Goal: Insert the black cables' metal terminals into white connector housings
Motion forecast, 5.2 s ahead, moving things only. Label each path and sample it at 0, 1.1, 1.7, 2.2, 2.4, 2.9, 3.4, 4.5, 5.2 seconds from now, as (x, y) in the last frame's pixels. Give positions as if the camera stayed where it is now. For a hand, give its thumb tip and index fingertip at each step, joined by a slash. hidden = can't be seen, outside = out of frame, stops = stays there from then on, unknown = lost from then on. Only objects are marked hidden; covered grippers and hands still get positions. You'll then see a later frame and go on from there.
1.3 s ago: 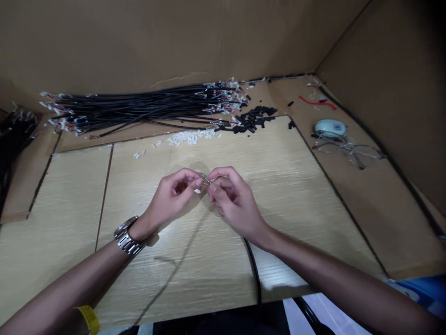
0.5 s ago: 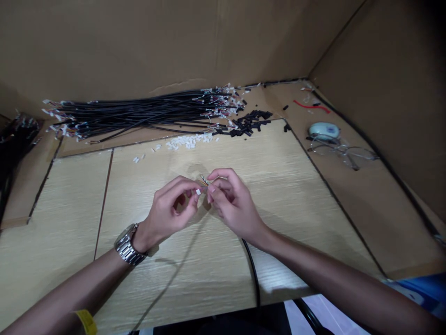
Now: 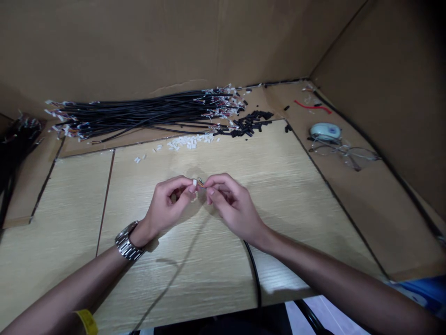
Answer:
black multi-wire cable: (252, 262) (252, 262) (252, 261) (252, 258) (252, 250) (255, 250) (257, 251) stops
left hand: (195, 187)/(197, 193) (199, 186)/(192, 175) (201, 191)/(201, 187) (199, 192)/(200, 189) (198, 193)/(199, 189) (201, 193)/(202, 182) stops
right hand: (208, 190)/(205, 188) (206, 189)/(204, 188) (205, 191)/(204, 189) (202, 191)/(204, 190) (203, 190)/(202, 189) (206, 185)/(208, 189) (211, 193)/(208, 195) (210, 196)/(206, 199) (209, 190)/(208, 189)

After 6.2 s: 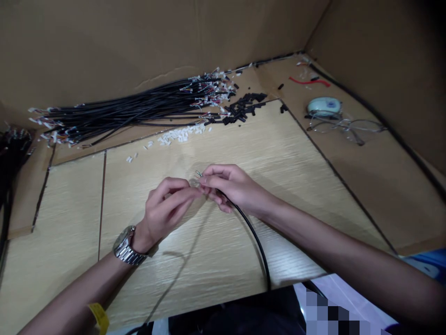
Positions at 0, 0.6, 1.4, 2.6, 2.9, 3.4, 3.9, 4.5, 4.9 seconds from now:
black multi-wire cable: (254, 233) (257, 234) (258, 239) (252, 237) (250, 238) (255, 246) (256, 247) (262, 250) (261, 251)
left hand: (190, 194)/(201, 192) (195, 202)/(202, 202) (188, 194)/(196, 193) (192, 192)/(196, 185) (196, 190)/(196, 185) (196, 192)/(196, 189) (196, 195)/(193, 194) (197, 199)/(197, 198) (195, 195)/(194, 191)
right hand: (196, 182)/(204, 188) (199, 189)/(206, 198) (198, 174)/(206, 185) (197, 176)/(201, 179) (195, 177)/(199, 180) (194, 181)/(199, 187) (198, 178)/(202, 171) (197, 184)/(199, 187) (196, 185)/(199, 185)

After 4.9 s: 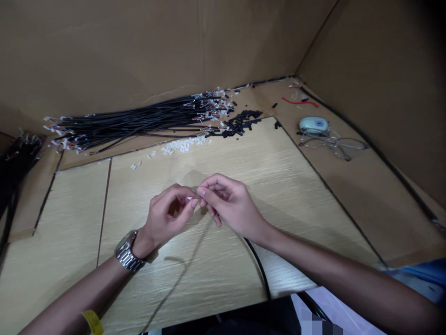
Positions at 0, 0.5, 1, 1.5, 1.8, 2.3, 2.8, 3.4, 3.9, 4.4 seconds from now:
white connector housing: (190, 198) (189, 191) (189, 190) (190, 194) (190, 194) (192, 191) stops
left hand: (196, 202)/(195, 199) (194, 196)/(194, 194) (196, 195)/(195, 191) (195, 194)/(194, 194) (195, 193)/(194, 193) (196, 192)/(194, 192) (196, 193)/(195, 191) (196, 196)/(196, 193) (197, 195)/(196, 190) (197, 196)/(197, 196)

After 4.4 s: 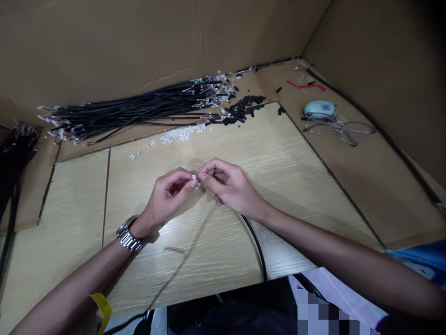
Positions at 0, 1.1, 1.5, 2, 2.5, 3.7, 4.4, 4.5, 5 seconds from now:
black multi-wire cable: (256, 239) (257, 241) (258, 243) (257, 245) (258, 248) (258, 249) (255, 249) (254, 246) (252, 239)
right hand: (197, 178)/(201, 179) (204, 189)/(199, 196) (205, 191)/(196, 193) (204, 190)/(193, 191) (199, 185)/(194, 188) (201, 182)/(200, 187) (199, 182)/(198, 186) (199, 181)/(198, 183) (197, 176)/(198, 171)

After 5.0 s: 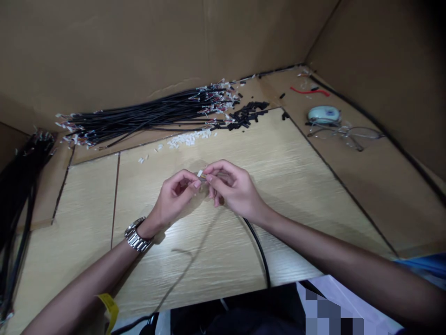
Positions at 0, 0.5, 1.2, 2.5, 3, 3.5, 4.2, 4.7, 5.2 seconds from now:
black multi-wire cable: (258, 242) (256, 239) (255, 235) (258, 250) (258, 248) (260, 248) (261, 247) (270, 253) (272, 255)
white connector housing: (200, 173) (199, 173) (200, 176) (196, 172) (194, 176) (194, 175) (193, 180) (196, 182) (193, 195)
left hand: (201, 182)/(199, 185) (200, 181)/(199, 180) (202, 182)/(200, 181) (198, 183)/(193, 189) (195, 182)/(188, 189) (193, 184)/(187, 183) (190, 191)/(194, 191) (191, 181)/(192, 191) (198, 199)/(187, 215)
right hand: (203, 179)/(204, 175) (206, 176)/(204, 162) (205, 176)/(205, 179) (206, 184)/(201, 187) (200, 187)/(201, 187) (199, 187)/(202, 185) (198, 189)/(199, 189) (201, 193)/(202, 194) (201, 198)/(202, 199)

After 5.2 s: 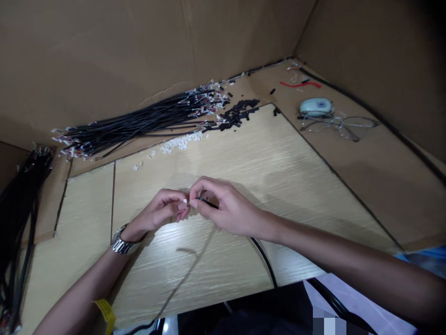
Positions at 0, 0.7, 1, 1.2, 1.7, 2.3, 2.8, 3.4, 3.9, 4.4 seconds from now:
black multi-wire cable: (265, 257) (260, 257) (259, 258) (259, 258) (260, 258) (256, 257) (256, 258) (256, 256) (254, 254) (253, 252)
white connector housing: (185, 200) (184, 208) (185, 209) (186, 208) (187, 206) (185, 198) (186, 193) (188, 194) (189, 191) (189, 189)
left hand: (190, 204)/(181, 220) (186, 211)/(179, 228) (187, 212)/(179, 231) (187, 212)/(178, 231) (188, 207)/(179, 224) (185, 201)/(177, 215) (185, 198)/(182, 214) (187, 191)/(185, 211) (187, 191)/(189, 204) (187, 187)/(191, 199)
right hand: (192, 203)/(193, 204) (196, 212)/(190, 213) (196, 212)/(189, 213) (197, 211)/(187, 213) (197, 209)/(189, 209) (199, 203)/(189, 204) (194, 201)/(190, 199) (193, 201)/(196, 199) (190, 200)/(196, 195) (192, 193)/(195, 191)

